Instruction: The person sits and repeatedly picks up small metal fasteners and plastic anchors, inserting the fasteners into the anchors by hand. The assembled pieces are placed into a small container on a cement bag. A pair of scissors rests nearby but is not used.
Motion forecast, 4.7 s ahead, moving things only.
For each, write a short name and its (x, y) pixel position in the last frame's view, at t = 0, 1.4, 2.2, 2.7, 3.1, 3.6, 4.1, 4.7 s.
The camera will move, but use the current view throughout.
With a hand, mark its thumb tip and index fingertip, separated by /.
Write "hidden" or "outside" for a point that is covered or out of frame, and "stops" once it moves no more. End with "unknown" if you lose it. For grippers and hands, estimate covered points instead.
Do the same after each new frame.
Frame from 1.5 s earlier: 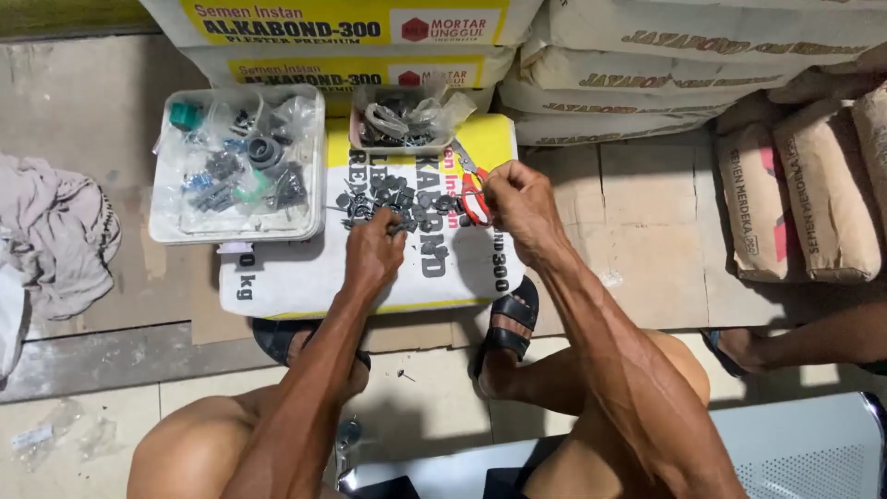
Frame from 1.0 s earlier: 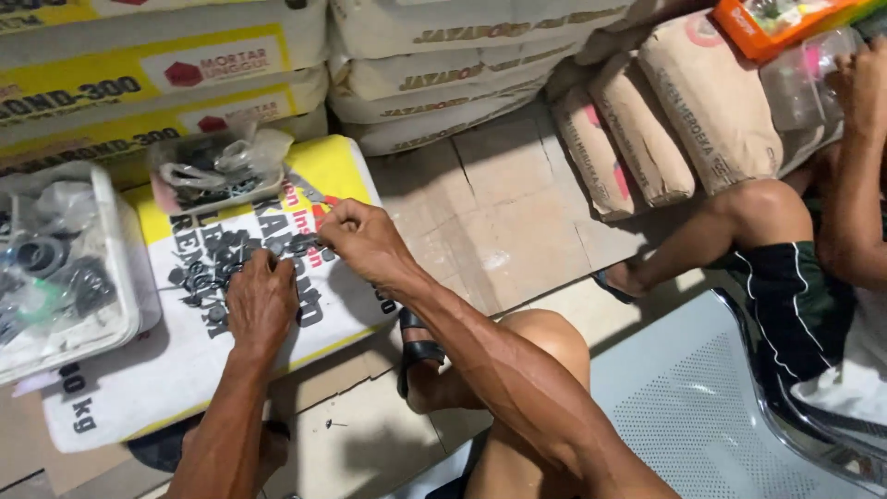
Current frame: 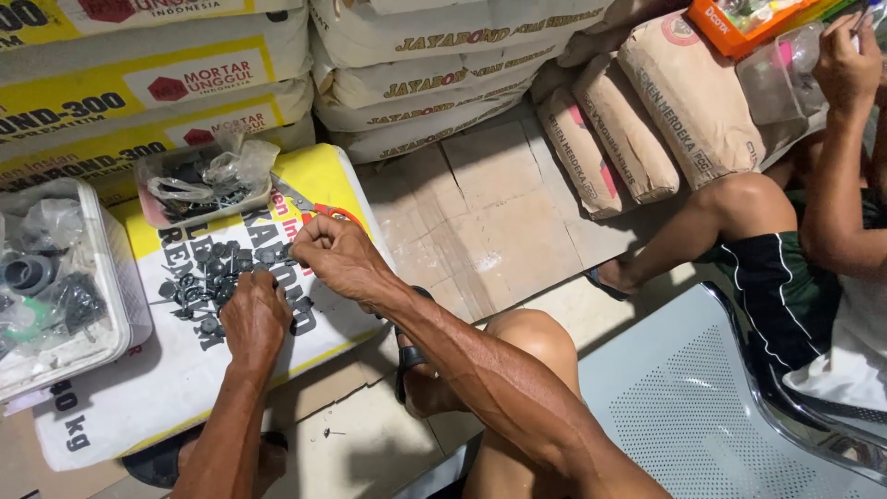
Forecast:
metal nail with dark cap: (288, 261) (261, 260) (227, 276) (229, 273) (232, 274) (238, 274) (228, 271) (256, 279)
left hand: (277, 293)/(270, 291) (223, 269)/(217, 271) (198, 268)/(191, 272) (209, 270)/(198, 274) (219, 270)/(203, 272) (216, 273)/(214, 271) (213, 271)/(209, 263) (240, 280)/(248, 272)
right hand: (298, 255)/(295, 251) (274, 262)/(269, 256) (249, 283)/(250, 282) (248, 279)/(249, 278) (246, 278)/(245, 277) (257, 278)/(247, 279) (235, 276)/(216, 266) (261, 275)/(251, 266)

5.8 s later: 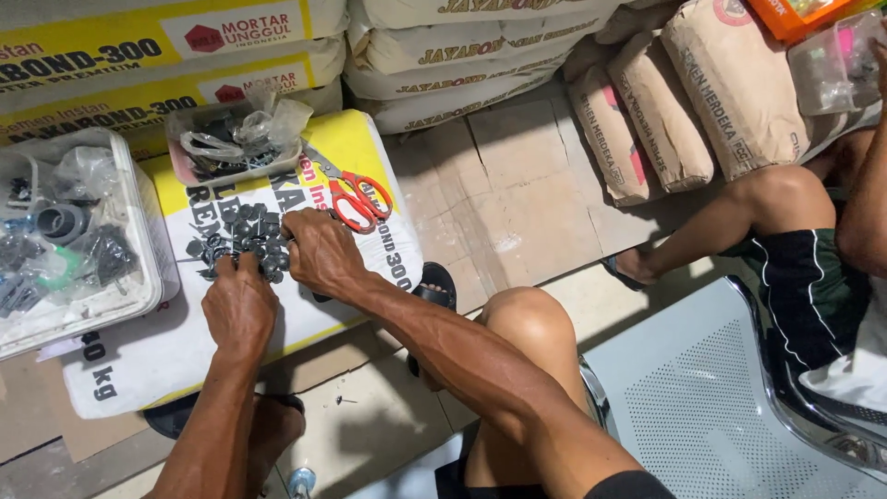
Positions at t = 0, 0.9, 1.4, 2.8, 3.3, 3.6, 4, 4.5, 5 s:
metal nail with dark cap: hidden hidden hidden hidden (281, 223) (271, 227) (258, 231) (273, 235) (269, 242)
left hand: (255, 282)/(251, 272) (240, 261)/(235, 253) (235, 258)/(230, 250) (278, 259)/(267, 255) (253, 241)/(256, 230) (270, 227)/(272, 225) (251, 236)/(252, 230) (263, 246)/(260, 241) (260, 234)/(274, 244)
right hand: (294, 246)/(290, 240) (284, 246)/(274, 241) (295, 227)/(276, 221) (315, 233)/(315, 232) (294, 224)/(299, 222) (285, 236)/(280, 235) (280, 227)/(254, 212) (280, 221)/(274, 223) (274, 251)/(274, 238)

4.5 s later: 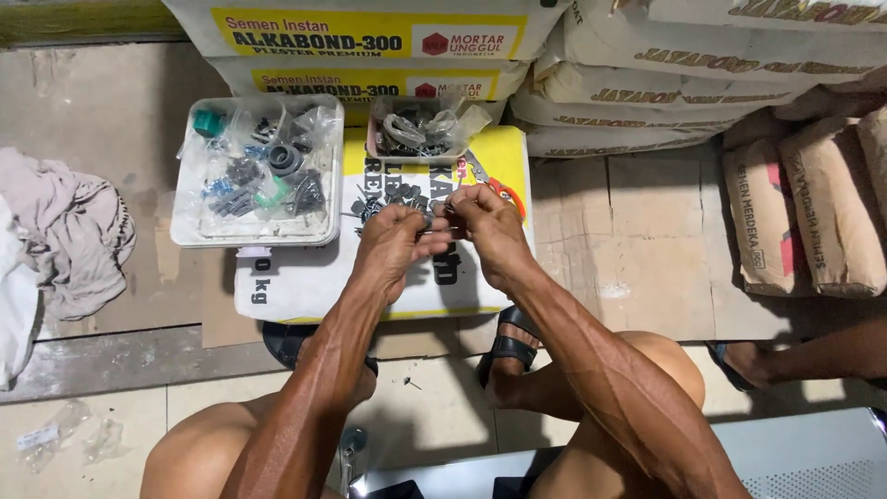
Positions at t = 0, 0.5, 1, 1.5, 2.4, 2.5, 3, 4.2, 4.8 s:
metal nail with dark cap: (438, 212) (437, 217) (446, 209) (440, 223) (462, 216) (460, 217) (459, 211) (494, 235) (459, 230)
left hand: (426, 219)/(423, 215) (430, 208)/(436, 220) (429, 202)/(441, 209) (434, 217)/(439, 223) (449, 212)/(461, 226) (448, 211)/(459, 223) (452, 203)/(451, 222) (439, 237)/(444, 237) (430, 233)/(424, 217)
right hand: (450, 202)/(445, 203) (440, 225)/(444, 215) (452, 210)/(456, 195) (446, 226)/(447, 217) (475, 217)/(474, 207) (470, 220)/(469, 210) (455, 216)/(457, 204) (504, 243)/(503, 240) (474, 238)/(462, 241)

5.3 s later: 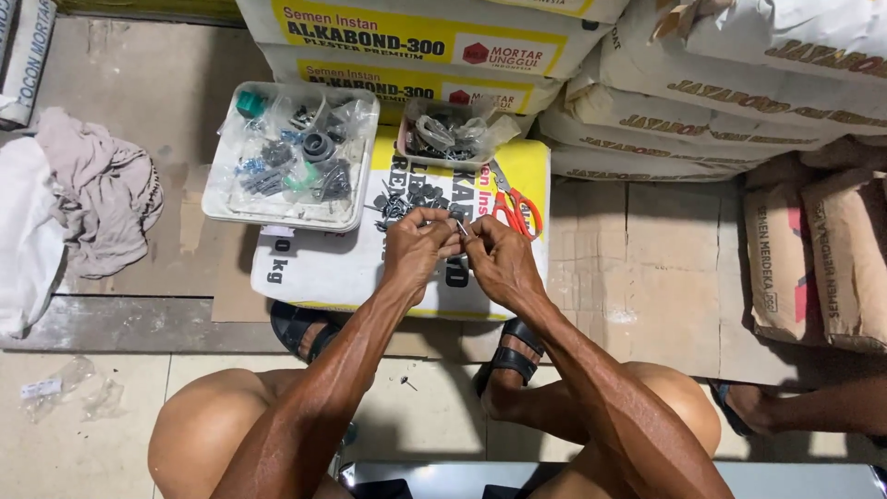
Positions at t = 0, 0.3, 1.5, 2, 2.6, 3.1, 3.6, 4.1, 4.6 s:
metal nail with dark cap: (462, 229) (474, 234) (472, 217) (432, 203) hidden hidden hidden hidden hidden
metal nail with dark cap: hidden hidden hidden hidden hidden hidden (447, 199) (472, 210) (470, 234)
left hand: (453, 221)/(448, 214) (460, 225)/(469, 219) (463, 215)/(464, 207) (415, 203)/(429, 194) (365, 173)/(374, 168) (361, 178)/(370, 174) (436, 206)/(447, 200) (473, 206)/(475, 208) (460, 231)/(461, 232)
right hand: (474, 239)/(466, 246) (482, 238)/(478, 242) (464, 236)/(468, 207) (439, 211)/(442, 205) (397, 240)/(400, 228) (384, 236)/(383, 232) (453, 203)/(454, 187) (473, 215)/(480, 208) (467, 241)/(475, 240)

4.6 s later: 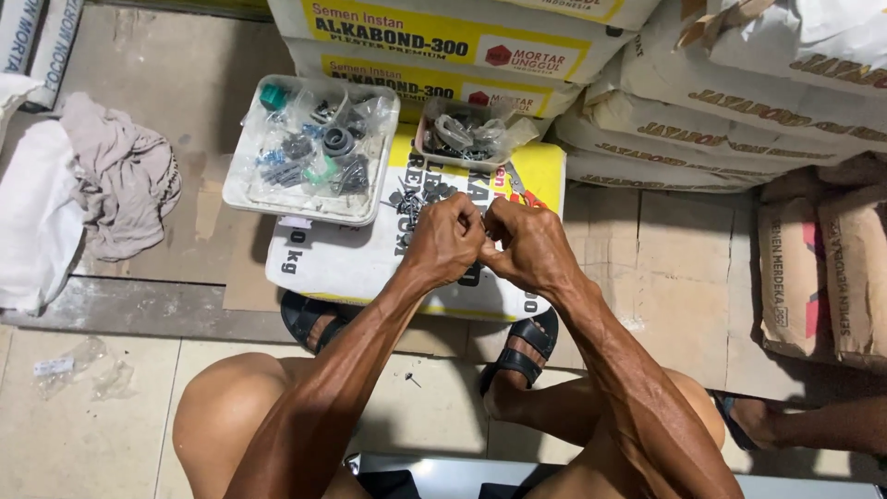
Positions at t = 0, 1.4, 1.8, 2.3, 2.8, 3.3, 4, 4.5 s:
metal nail with dark cap: (486, 231) (514, 237) (510, 227) (490, 219) (486, 219) (515, 207) stops
left hand: (476, 228)/(477, 229) (478, 262)/(474, 268) (475, 228)/(483, 229) (478, 204)/(474, 198) (470, 208)/(473, 201) (503, 199)/(513, 191) (505, 208)/(519, 207) (499, 229)/(510, 234)
right hand: (484, 238)/(491, 237) (523, 243)/(524, 240) (526, 236)/(519, 231) (506, 235)/(499, 218) (504, 229)/(493, 216) (519, 225)/(514, 198) (519, 215)/(510, 227) (517, 228)/(506, 226)

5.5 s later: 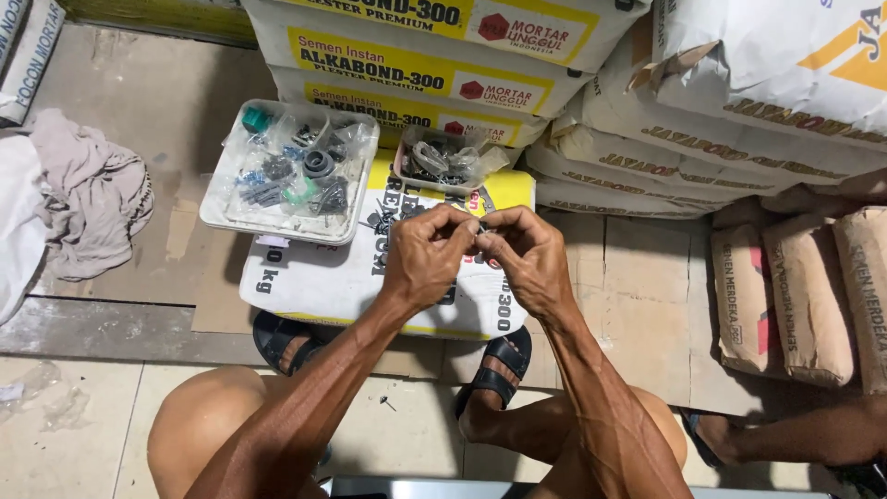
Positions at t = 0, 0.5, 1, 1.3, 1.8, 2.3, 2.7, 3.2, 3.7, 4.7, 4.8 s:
metal nail with dark cap: (481, 229) (473, 226) (461, 217) hidden hidden hidden hidden hidden hidden hidden hidden
left hand: (472, 225)/(477, 230) (459, 217)/(461, 220) (466, 215)/(459, 208) (399, 219)/(396, 206) (368, 194)/(377, 189) (370, 199)/(379, 197) (372, 205)/(381, 206) (369, 203)/(375, 204) (370, 204)/(373, 205) (379, 213)/(383, 214) (380, 215)/(384, 216)
right hand: (475, 236)/(481, 220) (485, 218)/(474, 225) (456, 223)/(454, 222) (423, 232)/(424, 234) (379, 247)/(385, 247) (382, 228)/(389, 229) (392, 228)/(400, 229) (395, 231)/(403, 231) (391, 226)/(390, 223) (386, 221)/(394, 222) (384, 220)/(394, 222)

